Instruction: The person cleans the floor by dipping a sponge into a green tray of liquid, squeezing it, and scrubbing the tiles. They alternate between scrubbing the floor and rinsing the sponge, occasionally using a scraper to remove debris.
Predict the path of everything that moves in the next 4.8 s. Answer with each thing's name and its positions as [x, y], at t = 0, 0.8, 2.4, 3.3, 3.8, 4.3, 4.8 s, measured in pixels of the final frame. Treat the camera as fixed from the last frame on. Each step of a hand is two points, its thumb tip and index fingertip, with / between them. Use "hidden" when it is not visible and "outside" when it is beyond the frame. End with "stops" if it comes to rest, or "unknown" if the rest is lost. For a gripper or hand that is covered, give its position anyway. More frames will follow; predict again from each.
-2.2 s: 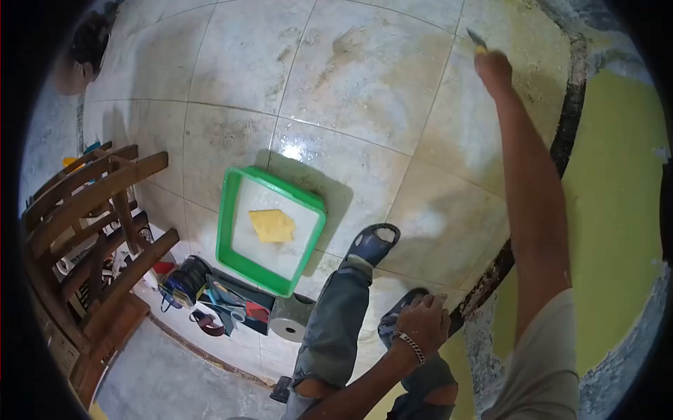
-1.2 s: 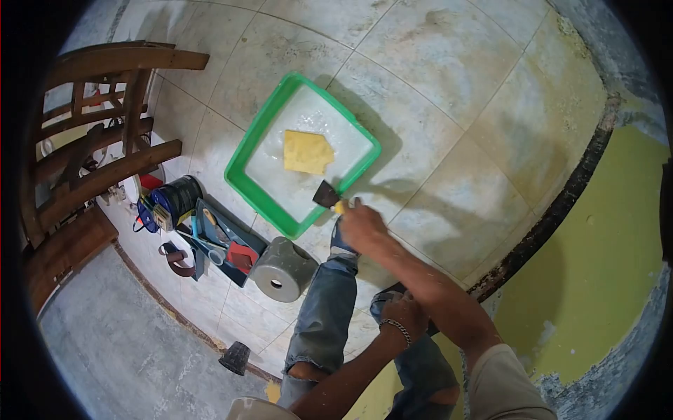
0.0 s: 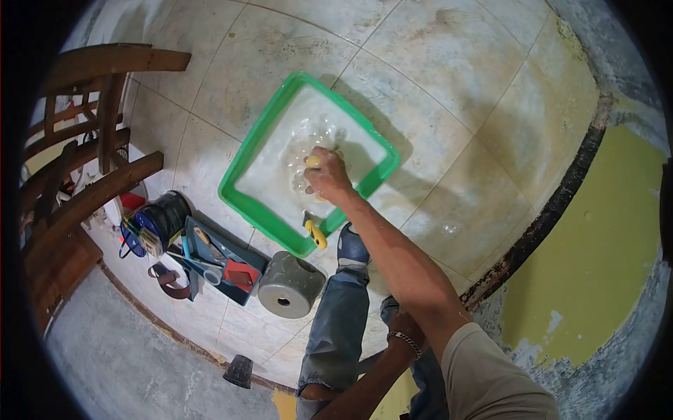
yellow sponge: [313, 165] [295, 148] [423, 348] [441, 302] [515, 244] [372, 343] [404, 312]
left hand: [429, 321]/[425, 312] [431, 322]/[426, 311] [418, 358]/[420, 350] [420, 336]/[421, 331] [425, 330]/[427, 325] [396, 343]/[399, 339] [416, 345]/[416, 339]
right hand: [302, 172]/[305, 162] [282, 150]/[291, 149] [437, 358]/[431, 347] [442, 308]/[453, 300] [521, 263]/[519, 254] [376, 340]/[370, 344] [410, 306]/[407, 316]

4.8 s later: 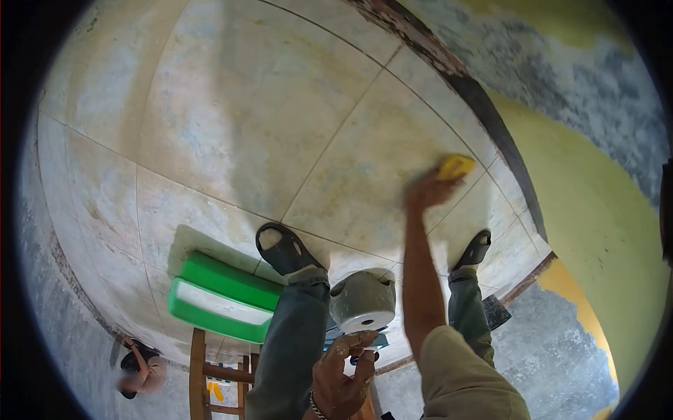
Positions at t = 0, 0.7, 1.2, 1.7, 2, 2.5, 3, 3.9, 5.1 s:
yellow sponge: [454, 168] [199, 48] [451, 220] [146, 63] [103, 71] [63, 208] [214, 348] [174, 291] [132, 118]
left hand: [368, 353]/[369, 337] [307, 347]/[297, 331] [366, 350]/[365, 341] [235, 348]/[229, 335] [248, 351]/[240, 343] [280, 354]/[272, 347] [317, 353]/[311, 337] [301, 357]/[297, 339] [214, 337]/[209, 329]
right hand: [438, 166]/[461, 168] [201, 30]/[211, 29] [439, 226]/[451, 216] [139, 83]/[147, 51] [88, 53]/[96, 55] [59, 211]/[55, 199] [217, 350]/[216, 344] [173, 304]/[174, 292] [117, 128]/[136, 99]

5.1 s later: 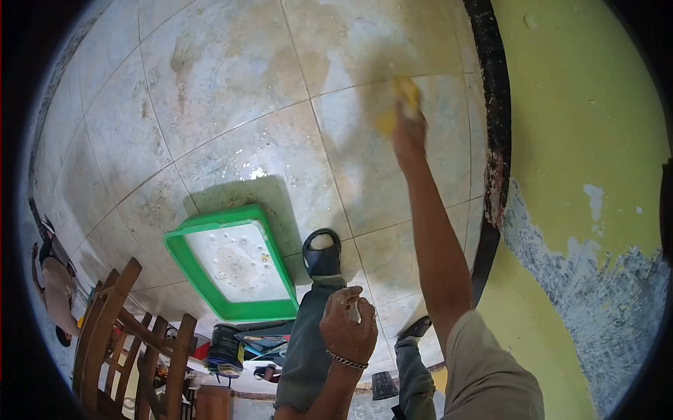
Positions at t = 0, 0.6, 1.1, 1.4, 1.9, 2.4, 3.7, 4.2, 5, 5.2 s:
yellow sponge: [400, 103] [367, 25] [370, 154] [347, 234] outside [277, 186] outside [173, 50] outside [338, 32]
left hand: [361, 301]/[357, 293] [334, 286]/[329, 278] [337, 301]/[333, 294] [316, 323]/[313, 318] [357, 300]/[349, 292] [278, 255]/[249, 239] [134, 189]/[124, 166] [171, 144]/[165, 131] [294, 126]/[278, 107] [331, 135]/[314, 119]
right hand: [396, 97]/[403, 91] [360, 37]/[376, 29] [384, 167]/[372, 141] [354, 238]/[337, 239] outside [282, 180]/[256, 185] outside [192, 48]/[179, 47] outside [354, 30]/[327, 17]

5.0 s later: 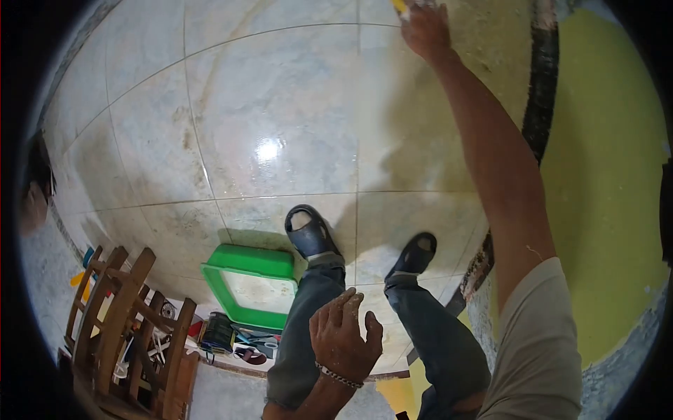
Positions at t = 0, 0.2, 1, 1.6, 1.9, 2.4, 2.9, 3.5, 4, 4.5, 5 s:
yellow sponge: [403, 7] [405, 156] [487, 92] [542, 50] [537, 58] [251, 309] [251, 322] [243, 317] [238, 287] [359, 209] [544, 191]
left hand: [366, 315]/[358, 298] [382, 318]/[375, 301] [375, 307]/[366, 290] [407, 313]/[399, 298] [405, 315]/[396, 299] [435, 330]/[424, 319] [402, 324]/[400, 322] [371, 331]/[366, 320] [402, 328]/[396, 313] [408, 317]/[393, 302] [460, 251]/[445, 216]
right hand: [406, 12]/outside [418, 156]/[400, 135] outside [549, 37]/[534, 34] [544, 44]/[528, 39] [256, 314]/[251, 309] [254, 322]/[251, 318] [243, 320]/[251, 316] [243, 301]/[239, 287] [355, 221]/[350, 209] [548, 201]/[536, 195]

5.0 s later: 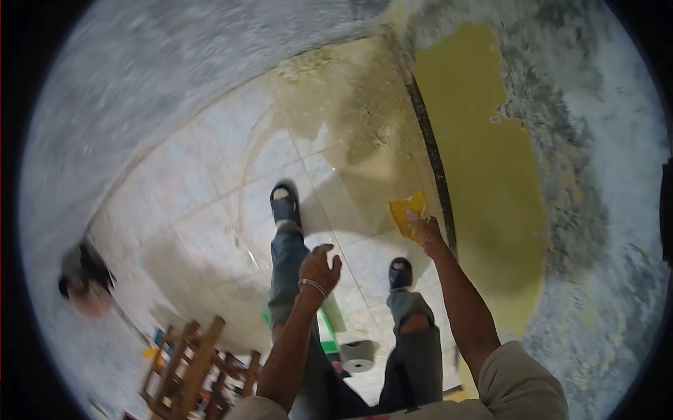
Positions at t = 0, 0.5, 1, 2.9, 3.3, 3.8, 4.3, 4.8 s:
yellow sponge: [408, 213] [382, 225] [339, 100] [442, 259] [421, 159] [400, 134] [446, 256] [401, 115]
left hand: [336, 258]/[330, 249] [312, 241]/[311, 229] [292, 216]/[290, 206] [306, 225]/[304, 216] [310, 229]/[309, 220] [319, 237]/[317, 228] [299, 226]/[297, 217] [303, 219]/[301, 211]
right hand: [409, 218]/[407, 217] [371, 217]/[388, 228] [333, 98]/[343, 103] [426, 245]/[432, 245] [418, 151]/[428, 166] [406, 135]/[403, 131] [446, 255]/[445, 254] [392, 111]/[412, 117]

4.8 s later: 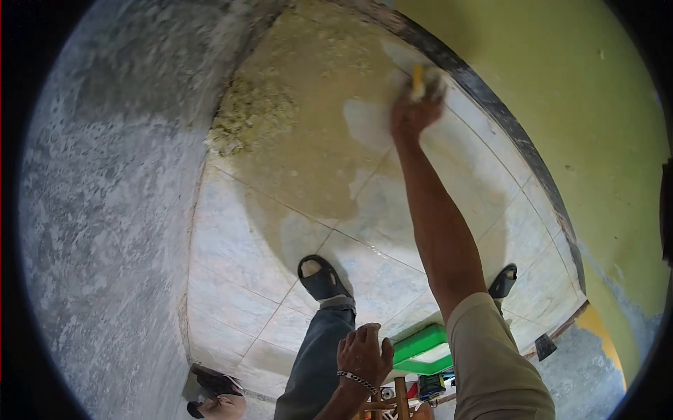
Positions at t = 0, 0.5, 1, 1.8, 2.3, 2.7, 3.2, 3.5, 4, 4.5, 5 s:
yellow sponge: [422, 82] [326, 37] [377, 24] [256, 58] [367, 90] [279, 88] [242, 85] [323, 15] [266, 55] [248, 77] [369, 57]
left hand: [387, 341]/[377, 328] [378, 343]/[370, 328] [366, 337]/[359, 319] [371, 345]/[362, 326] [384, 345]/[376, 327] [370, 341]/[361, 322] [379, 345]/[369, 324] [377, 341]/[367, 323] [373, 341]/[363, 324] [376, 343]/[369, 324] [379, 340]/[369, 321]
right hand: [404, 83]/[439, 75] [316, 45]/[328, 46] [362, 37]/[379, 32] [252, 67]/[262, 47] [346, 103]/[359, 97] [271, 100]/[283, 70] [232, 99]/[248, 73] [312, 37]/[327, 15] [269, 64]/[263, 40] [241, 86]/[258, 66] [351, 73]/[357, 60]

